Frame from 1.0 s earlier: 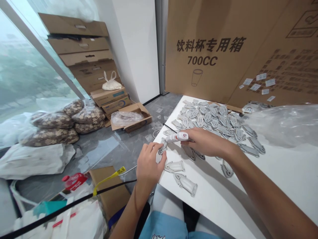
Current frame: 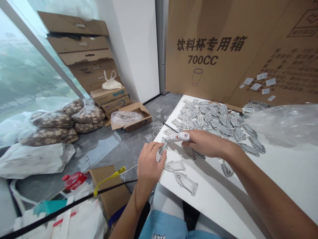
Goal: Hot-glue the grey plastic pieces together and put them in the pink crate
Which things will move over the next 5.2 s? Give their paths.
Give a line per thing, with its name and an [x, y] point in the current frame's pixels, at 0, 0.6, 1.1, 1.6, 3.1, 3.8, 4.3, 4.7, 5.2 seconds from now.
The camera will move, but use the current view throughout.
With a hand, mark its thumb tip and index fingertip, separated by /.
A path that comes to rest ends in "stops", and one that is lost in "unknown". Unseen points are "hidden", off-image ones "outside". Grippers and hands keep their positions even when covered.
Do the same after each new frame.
white hot glue gun: [178, 137] [181, 130] [196, 105] [194, 105] [175, 136] [174, 138] [174, 137] [175, 136] [182, 129]
grey plastic piece: [160, 152] [161, 151] [169, 145] stops
grey plastic piece: [175, 166] [175, 166] [175, 166] [161, 154] [160, 152] [159, 152] [159, 152] [158, 151] [159, 149]
left hand: [164, 150]/[164, 145] [164, 151]/[166, 144] [168, 154]/[168, 148] [153, 151]/[160, 148] [162, 151]/[163, 151] stops
right hand: [185, 144]/[188, 146] [183, 134]/[193, 141] [190, 112]/[201, 123] [189, 113]/[199, 124] [183, 141]/[186, 144] [181, 142]/[184, 145] [181, 141]/[184, 145] [180, 142]/[184, 145] [182, 132]/[190, 137]

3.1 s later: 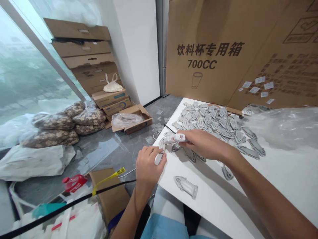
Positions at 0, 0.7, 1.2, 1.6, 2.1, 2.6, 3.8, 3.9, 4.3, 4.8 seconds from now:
white hot glue gun: [175, 138] [175, 140] [174, 139] [176, 139] [182, 131] [197, 108] [172, 138] [172, 139] [172, 141] [172, 141]
grey plastic piece: [160, 154] [160, 155] [159, 154] [159, 153] [160, 151] [167, 154] [157, 155] stops
left hand: [163, 153]/[163, 153] [162, 153]/[163, 153] [163, 153]/[163, 153] [161, 152]/[161, 150] [161, 153]/[162, 151] [157, 160]/[165, 142] [162, 153]/[160, 152] stops
right hand: [183, 143]/[186, 146] [181, 145]/[184, 148] [181, 144]/[184, 147] [180, 144]/[185, 147] [182, 135]/[190, 139] [191, 115]/[195, 123] [177, 144]/[183, 147] [178, 144]/[184, 147] [181, 147]/[182, 149] [180, 147]/[182, 149]

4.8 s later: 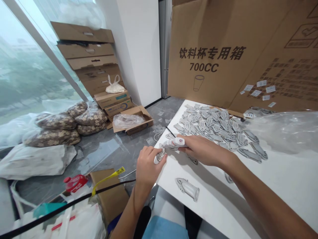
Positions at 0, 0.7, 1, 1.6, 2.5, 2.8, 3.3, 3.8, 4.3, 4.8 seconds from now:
white hot glue gun: [174, 143] [175, 143] [175, 143] [175, 143] [176, 143] [176, 143] [176, 143] [181, 137] [226, 90] [217, 92]
grey plastic piece: [160, 157] [159, 157] [159, 157] [159, 157] [160, 157] [159, 157] [159, 156] [160, 156] [166, 150] [182, 161]
left hand: [164, 154]/[162, 153] [164, 154]/[162, 153] [164, 154]/[162, 153] [164, 154]/[162, 153] [164, 154]/[162, 153] [164, 154]/[162, 153] [164, 154]/[162, 151] [164, 153]/[166, 152] [166, 154]/[164, 144] [189, 210]/[193, 188]
right hand: [182, 148]/[184, 150] [183, 148]/[184, 150] [183, 148]/[185, 150] [183, 148]/[184, 151] [183, 148]/[184, 150] [183, 148]/[184, 151] [183, 148]/[184, 151] [182, 139]/[190, 147] [215, 96]/[213, 110] [210, 100]/[206, 107]

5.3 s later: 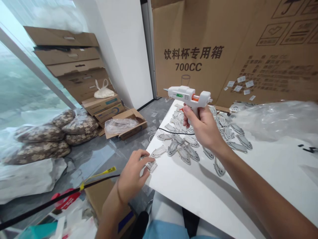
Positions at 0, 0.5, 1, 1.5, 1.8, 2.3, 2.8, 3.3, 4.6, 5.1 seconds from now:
white hot glue gun: [189, 98] [178, 106] [168, 132] [162, 143] [163, 144] [164, 145] [164, 145] [163, 146] [171, 131] [175, 118]
grey plastic piece: [151, 165] [161, 162] [153, 155] stops
left hand: [143, 167]/[154, 162] [153, 162]/[165, 159] [156, 158]/[156, 155] [156, 157]/[155, 157] [156, 157]/[155, 158] [156, 158]/[155, 158] [155, 158]/[154, 158] [155, 158]/[153, 158] [153, 159]/[151, 153] [151, 161]/[152, 149]
right hand: [184, 107]/[184, 109] [177, 113]/[180, 120] [172, 138]/[177, 140] [170, 147]/[174, 149] [171, 148]/[174, 150] [171, 150]/[174, 153] [171, 150]/[174, 153] [170, 150]/[172, 153] [172, 133]/[181, 139] [174, 124]/[179, 131]

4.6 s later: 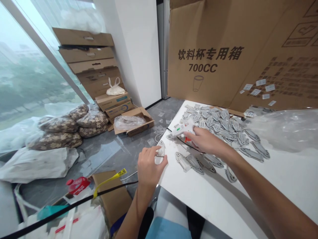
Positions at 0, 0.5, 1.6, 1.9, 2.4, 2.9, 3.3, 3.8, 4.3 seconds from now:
white hot glue gun: [183, 129] [189, 117] [175, 141] [175, 141] [176, 142] [177, 141] [177, 140] [182, 133] [209, 96]
left hand: [163, 156]/[161, 149] [161, 157]/[163, 146] [166, 156]/[164, 153] [166, 156]/[164, 154] [166, 156]/[164, 153] [165, 156]/[164, 153] [165, 156]/[164, 153] [166, 154]/[162, 141] [169, 154]/[165, 141]
right hand: [184, 132]/[193, 138] [188, 123]/[192, 130] [182, 148]/[183, 149] [182, 149]/[183, 151] [183, 150]/[184, 152] [182, 149]/[188, 153] [183, 146]/[192, 151] [185, 135]/[192, 141] [201, 102]/[201, 109]

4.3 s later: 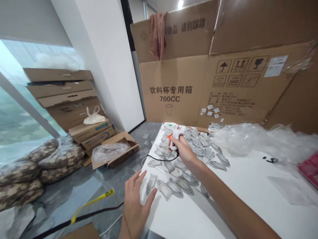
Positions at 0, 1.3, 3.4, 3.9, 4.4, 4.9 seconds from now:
white hot glue gun: [174, 130] [140, 119] [166, 124] stops
clear plastic bag: [241, 139] [241, 139] [269, 140] [269, 146] stops
left hand: [152, 188]/[146, 174] [145, 128]/[140, 129] [173, 134]/[171, 131] unknown
right hand: [169, 135]/[172, 139] [159, 128]/[164, 124] [254, 152]/[249, 146] [248, 170]/[245, 163] [237, 174]/[237, 166] [239, 171]/[238, 164]

